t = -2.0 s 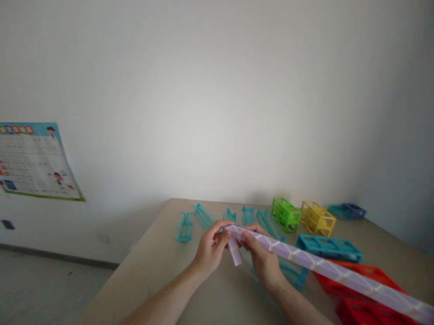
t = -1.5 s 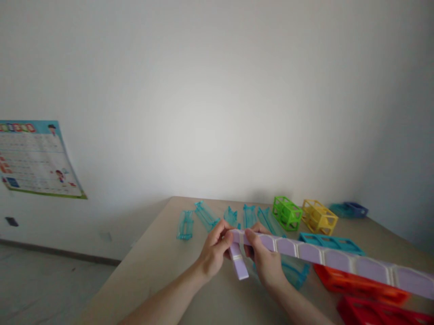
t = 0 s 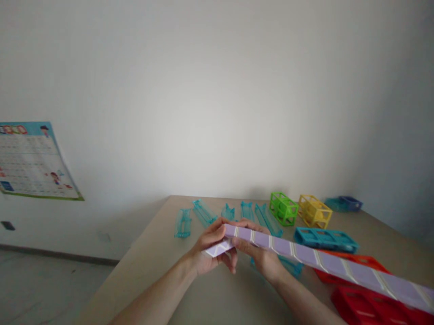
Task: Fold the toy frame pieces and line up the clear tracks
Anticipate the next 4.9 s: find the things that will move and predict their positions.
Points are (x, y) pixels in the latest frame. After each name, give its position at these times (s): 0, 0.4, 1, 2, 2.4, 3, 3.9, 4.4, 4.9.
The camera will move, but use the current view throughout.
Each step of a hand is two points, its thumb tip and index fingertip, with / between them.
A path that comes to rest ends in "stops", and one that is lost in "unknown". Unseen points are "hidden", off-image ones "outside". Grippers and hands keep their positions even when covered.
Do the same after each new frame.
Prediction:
purple and white snake twist puzzle: (278, 245) (280, 232) (282, 229) (263, 243) (276, 239) (280, 246) (273, 222) (238, 258) (237, 246)
left hand: (225, 226)/(234, 229) (226, 222)/(230, 227) (227, 227)/(229, 228) (220, 217)/(222, 215) (223, 227)/(228, 220) (234, 229)/(237, 246) (224, 230)/(230, 223) (217, 216)/(221, 218) (221, 220)/(216, 205)
right hand: (235, 239)/(235, 228) (239, 229)/(239, 227) (237, 227)/(235, 227) (239, 232)/(239, 222) (242, 230)/(243, 230) (237, 237)/(241, 241) (234, 231)/(240, 220) (229, 253)/(224, 235) (228, 244)/(225, 224)

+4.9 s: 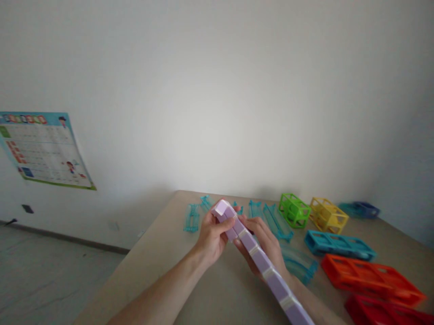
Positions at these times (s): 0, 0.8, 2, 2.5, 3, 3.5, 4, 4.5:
purple and white snake twist puzzle: (250, 244) (238, 248) (251, 251) (240, 251) (240, 252) (241, 260) (232, 265) (237, 256)
left hand: (234, 217)/(228, 202) (225, 212)/(237, 214) (233, 218)/(235, 224) (225, 212)/(227, 206) (229, 211)/(230, 216) (226, 224)/(235, 217) (224, 221)/(240, 224) (232, 217)/(245, 231)
right hand: (239, 242)/(237, 221) (234, 240)/(229, 255) (248, 230)/(240, 246) (241, 232)/(230, 246) (241, 229)/(231, 252) (236, 251)/(233, 266) (233, 243)/(227, 282) (240, 243)/(225, 256)

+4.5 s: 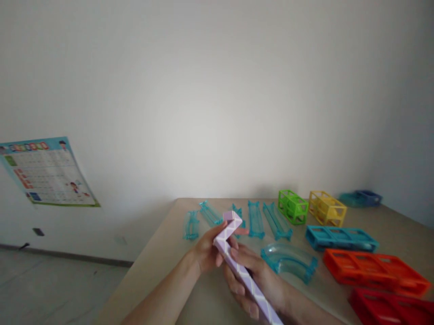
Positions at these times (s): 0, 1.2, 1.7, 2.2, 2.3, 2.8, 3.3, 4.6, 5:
purple and white snake twist puzzle: (232, 260) (232, 251) (252, 250) (258, 246) (264, 242) (259, 235) (262, 238) (247, 233) (249, 226)
left hand: (226, 222)/(240, 234) (216, 212)/(224, 223) (220, 217)/(228, 225) (221, 217)/(230, 226) (220, 217)/(230, 226) (231, 226)/(234, 222) (230, 227)/(232, 225) (228, 228)/(238, 240) (234, 229)/(235, 226)
right hand: (232, 246)/(219, 261) (227, 256)/(226, 232) (234, 241)/(233, 233) (235, 236)/(235, 241) (238, 232)/(235, 244) (244, 227)/(240, 244) (243, 228)/(250, 249) (241, 238)/(237, 231) (242, 229)/(241, 228)

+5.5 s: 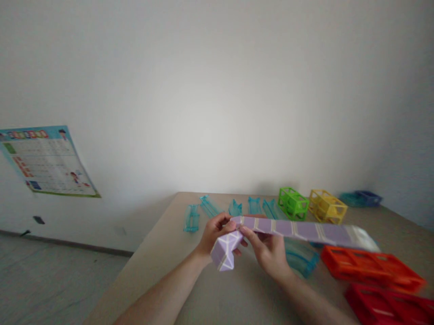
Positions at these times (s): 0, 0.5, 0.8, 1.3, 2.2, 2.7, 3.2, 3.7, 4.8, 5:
purple and white snake twist puzzle: (251, 224) (244, 227) (244, 225) (245, 227) (240, 237) (230, 231) (231, 233) (244, 224) (239, 248) (236, 242)
left hand: (236, 223)/(236, 226) (224, 213)/(228, 220) (226, 214)/(237, 224) (227, 214)/(235, 225) (234, 224)/(243, 238) (238, 227)/(243, 243) (228, 213)/(228, 217) (248, 249)/(237, 209) (234, 255)/(252, 242) (232, 248)/(248, 238)
right hand: (243, 229)/(243, 226) (241, 235)/(238, 221) (245, 230)/(240, 220) (241, 230)/(238, 220) (255, 227)/(241, 232) (245, 224)/(241, 234) (244, 234)/(240, 219) (255, 217)/(252, 216) (251, 219)/(251, 224) (250, 222)/(249, 222)

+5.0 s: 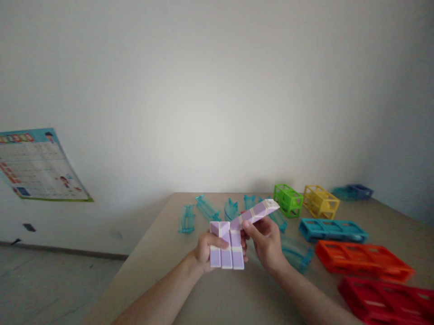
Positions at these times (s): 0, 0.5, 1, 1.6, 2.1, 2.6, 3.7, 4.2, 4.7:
purple and white snake twist puzzle: (231, 242) (232, 236) (231, 235) (231, 238) (228, 233) (216, 231) (212, 235) (209, 239) (213, 238)
left hand: (226, 248)/(243, 237) (234, 246)/(240, 230) (233, 246)/(238, 219) (234, 247)/(236, 221) (229, 243)/(229, 215) (210, 236)/(223, 212) (209, 226)/(223, 219) (206, 229)/(222, 226) (212, 226)/(228, 231)
right hand: (244, 221)/(243, 221) (237, 223)/(244, 226) (240, 226)/(244, 234) (241, 223)/(246, 240) (246, 217)/(242, 238) (235, 227)/(231, 237) (236, 230)/(233, 222) (238, 235)/(229, 228) (240, 231)/(232, 219)

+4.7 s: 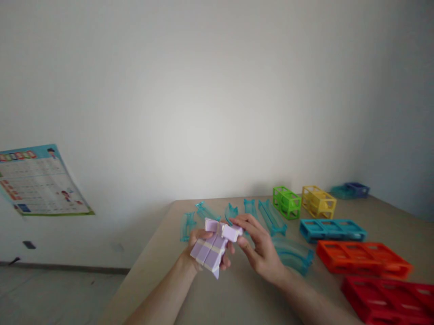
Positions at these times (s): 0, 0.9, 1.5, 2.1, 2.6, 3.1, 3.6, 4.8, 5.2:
purple and white snake twist puzzle: (214, 245) (216, 244) (216, 253) (223, 253) (223, 244) (227, 245) (227, 247) (230, 245) (229, 250)
left hand: (213, 232)/(229, 237) (223, 227)/(229, 224) (225, 232)/(230, 228) (226, 233)/(228, 223) (221, 225)/(222, 216) (224, 228)/(227, 218) (225, 230)/(227, 218) (228, 239)/(230, 219) (229, 234)/(233, 222)
right hand: (239, 236)/(231, 225) (235, 234)/(234, 229) (240, 234)/(233, 234) (235, 230)/(232, 227) (237, 233)/(230, 227) (232, 233)/(228, 225) (233, 232)/(230, 227) (235, 236)/(229, 227) (235, 231)/(231, 224)

